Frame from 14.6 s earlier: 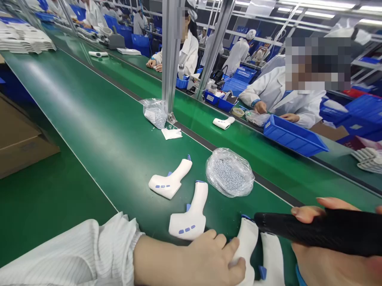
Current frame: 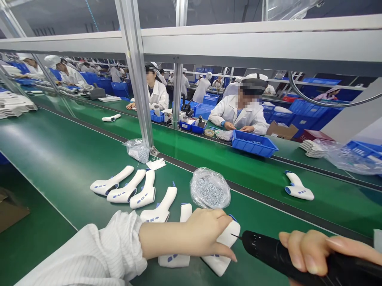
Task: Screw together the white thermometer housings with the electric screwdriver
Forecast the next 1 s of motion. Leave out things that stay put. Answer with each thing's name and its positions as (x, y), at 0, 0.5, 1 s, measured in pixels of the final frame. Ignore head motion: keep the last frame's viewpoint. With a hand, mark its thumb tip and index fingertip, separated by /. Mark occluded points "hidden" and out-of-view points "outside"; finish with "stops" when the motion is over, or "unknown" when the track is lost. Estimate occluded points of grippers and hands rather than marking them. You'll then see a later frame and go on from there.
left hand: (234, 253)/(228, 228) (213, 272)/(216, 249) (214, 269)/(217, 250)

